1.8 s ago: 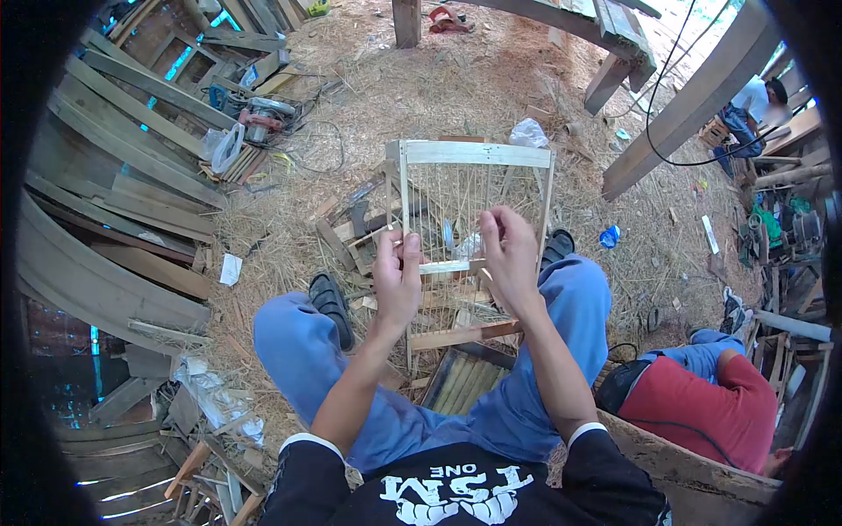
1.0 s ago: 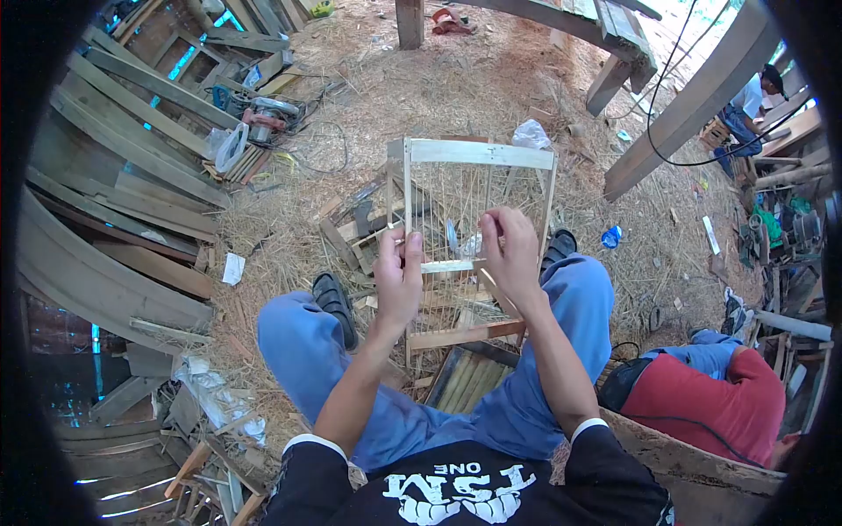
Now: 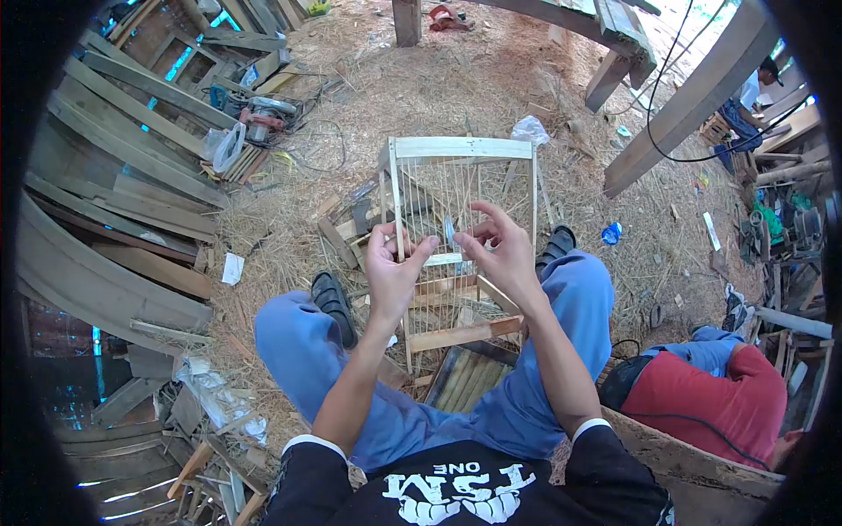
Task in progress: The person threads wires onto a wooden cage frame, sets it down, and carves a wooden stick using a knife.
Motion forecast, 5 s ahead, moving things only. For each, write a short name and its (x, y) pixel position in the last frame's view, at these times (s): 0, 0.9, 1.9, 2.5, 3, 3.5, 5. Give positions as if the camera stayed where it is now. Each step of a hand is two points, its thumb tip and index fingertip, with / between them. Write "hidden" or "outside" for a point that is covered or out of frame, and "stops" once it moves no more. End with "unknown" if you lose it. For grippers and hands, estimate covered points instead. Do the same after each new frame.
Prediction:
wooden cage frame: (460, 239) (467, 196) (460, 193) (458, 204) (458, 223) (454, 226) (448, 250)
left hand: (433, 238)/(409, 232) (408, 232)/(408, 228) (421, 239)/(417, 235) (415, 231)/(397, 212) (421, 239)/(395, 199) (417, 240)/(396, 200) (412, 246)/(395, 205)
right hand: (460, 236)/(472, 210) (562, 208)/(545, 217) (567, 218)/(546, 223) (544, 205)/(533, 216) (538, 206)/(525, 203) (507, 216)/(529, 192) (459, 241)/(496, 193)

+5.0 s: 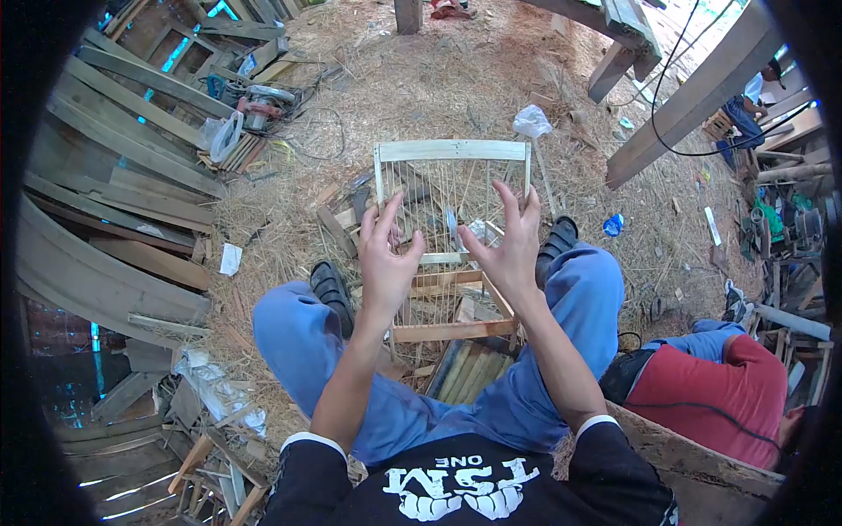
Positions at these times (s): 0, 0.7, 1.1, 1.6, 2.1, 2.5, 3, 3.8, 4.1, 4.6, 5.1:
wooden cage frame: (453, 239) (453, 240) (464, 234) (463, 240) (459, 241) (458, 241) (456, 243) (456, 206) (438, 200) (424, 201) (426, 201)
left hand: (416, 235)/(399, 192) (417, 237)/(398, 188) (412, 225)/(390, 176) (411, 222)/(376, 177) (406, 221)/(365, 180) (404, 222)/(358, 183) (401, 218)/(365, 184) (401, 217)/(383, 186) (387, 215)/(366, 185) (382, 214)/(362, 187) (404, 225)/(380, 193)
right hand: (464, 230)/(503, 181) (465, 228)/(501, 182) (483, 216)/(510, 188) (484, 215)/(505, 192) (483, 216)/(503, 193) (485, 217)/(503, 193) (530, 199)/(528, 179) (490, 214)/(514, 174) (445, 251)/(452, 200) (437, 266)/(429, 247) (444, 246)/(449, 235)

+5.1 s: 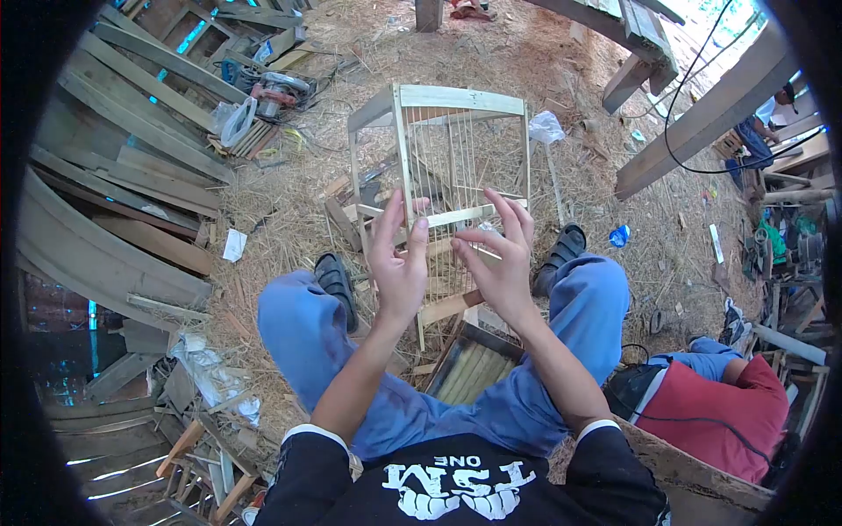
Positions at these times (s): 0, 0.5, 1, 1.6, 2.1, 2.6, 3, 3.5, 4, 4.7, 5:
wooden cage frame: (445, 200) (439, 200) (441, 200) (431, 201) (437, 203) (479, 213) (478, 211) (452, 217) (451, 214) stops
left hand: (422, 222)/(400, 188) (424, 227)/(398, 194) (416, 218)/(391, 187) (405, 217)/(381, 187) (415, 220)/(390, 187) (425, 214)/(403, 183) (430, 218)/(404, 186) (451, 227)/(377, 207) (442, 223)/(370, 201) (431, 221)/(375, 194) (428, 220)/(372, 191)
right hand: (460, 246)/(465, 235) (467, 242)/(472, 238) (485, 232)/(491, 227) (461, 259)/(461, 247) (469, 252)/(471, 246) (522, 208)/(551, 188) (520, 211)/(553, 187) (494, 223)/(528, 196) (494, 223)/(525, 197) (499, 220)/(528, 197) (500, 218)/(530, 197)

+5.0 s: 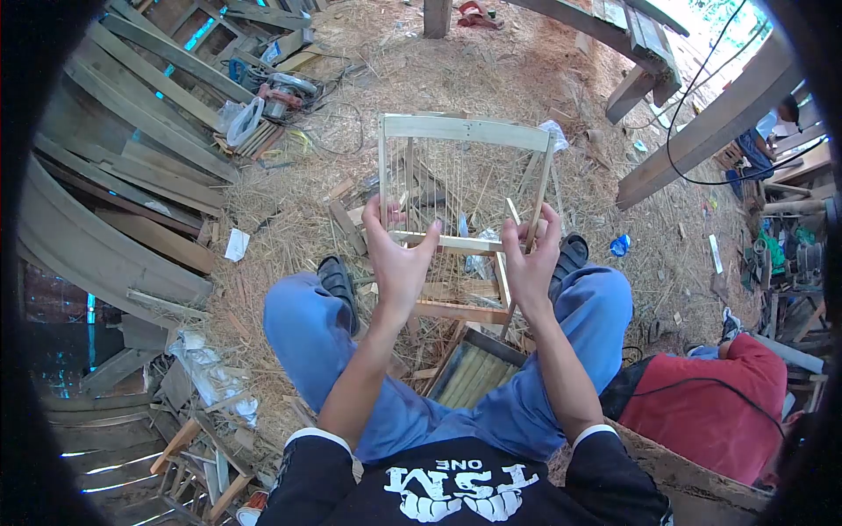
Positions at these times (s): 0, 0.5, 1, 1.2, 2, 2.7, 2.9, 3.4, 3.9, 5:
wooden cage frame: (460, 214) (471, 215) (479, 217) (480, 217) (480, 219) (472, 216) (464, 170) (445, 202) (471, 136) (484, 156)
left hand: (437, 225)/(382, 195) (441, 223)/(397, 194) (439, 226)/(407, 197) (437, 224)/(406, 197) (424, 221)/(407, 200) (411, 221)/(398, 199) (384, 206)/(373, 181) (379, 185)/(392, 198) (399, 183)/(408, 174) (426, 184)/(431, 190)
right hand: (506, 226)/(536, 205) (521, 226)/(548, 205) (533, 226)/(558, 208) (531, 228)/(557, 208) (533, 228)/(560, 210) (528, 226)/(551, 207) (542, 211)/(556, 189) (516, 173)/(505, 185) (530, 166)/(520, 172) (544, 172)/(529, 191)

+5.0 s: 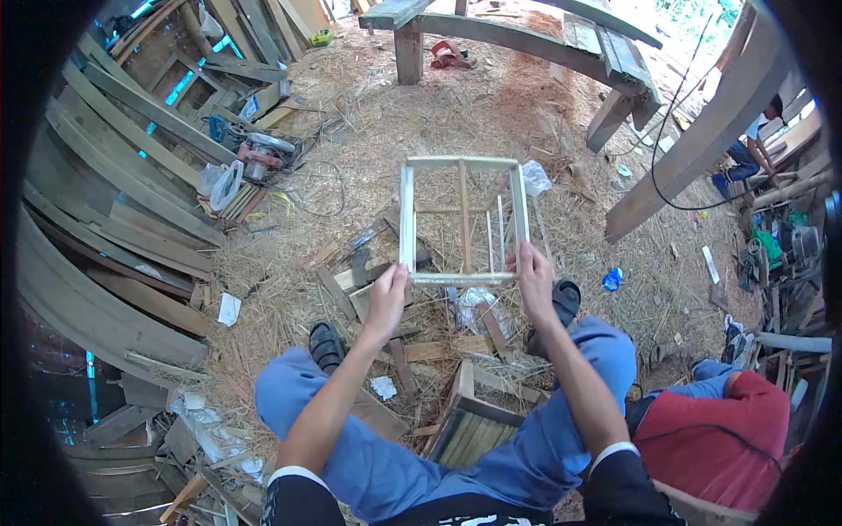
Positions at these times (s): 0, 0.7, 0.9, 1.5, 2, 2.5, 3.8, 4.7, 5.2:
wooden cage frame: (463, 221) (444, 210) (424, 195) (404, 184) stops
left hand: (404, 264)/(410, 266) (400, 235)/(406, 241) (385, 217)/(393, 225) (367, 192)/(364, 204) (379, 197)/(358, 194) (403, 245)/(385, 229) (450, 298)/(446, 300) (425, 301)/(426, 305) (426, 304)/(427, 301)
right hand: (524, 240)/(511, 259) (499, 200)/(486, 212) (475, 176)/(470, 184) (431, 189)/(448, 182) (449, 203)/(459, 175) (471, 247)/(473, 216) (458, 306)/(466, 304) (455, 310)/(465, 300) (464, 305)/(473, 289)

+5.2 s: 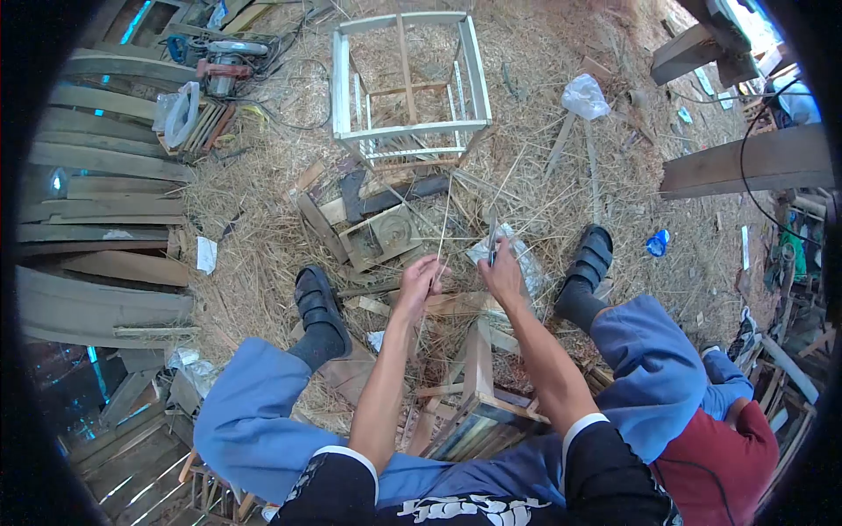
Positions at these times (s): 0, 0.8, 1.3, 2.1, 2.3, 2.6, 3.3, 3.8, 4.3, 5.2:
knife with dark handle: (492, 242) (574, 239) (531, 273) (609, 206) (476, 291) (541, 225) (413, 274) (385, 294) (329, 327) (303, 371)
thin wooden stick: (441, 247) (489, 351) (525, 316) (539, 306) (525, 306) hidden hidden hidden hidden hidden
left hand: (438, 262)/(439, 255) (495, 375)/(494, 363) (505, 370)/(510, 350) (481, 365)/(487, 356) (464, 373)/(467, 363) (416, 374)/(422, 363) (339, 350)/(346, 333) (289, 353)/(295, 334) (267, 387)/(272, 372) (307, 393)/(298, 381)
right hand: (487, 260)/(501, 239) (584, 315)/(604, 267) (525, 344)/(520, 331) (580, 268)/(568, 257) (471, 364)/(471, 346) (515, 295)/(509, 296) (437, 319)/(430, 263) (370, 336)/(379, 311) (318, 368)/(341, 370) (301, 410)/(305, 400)

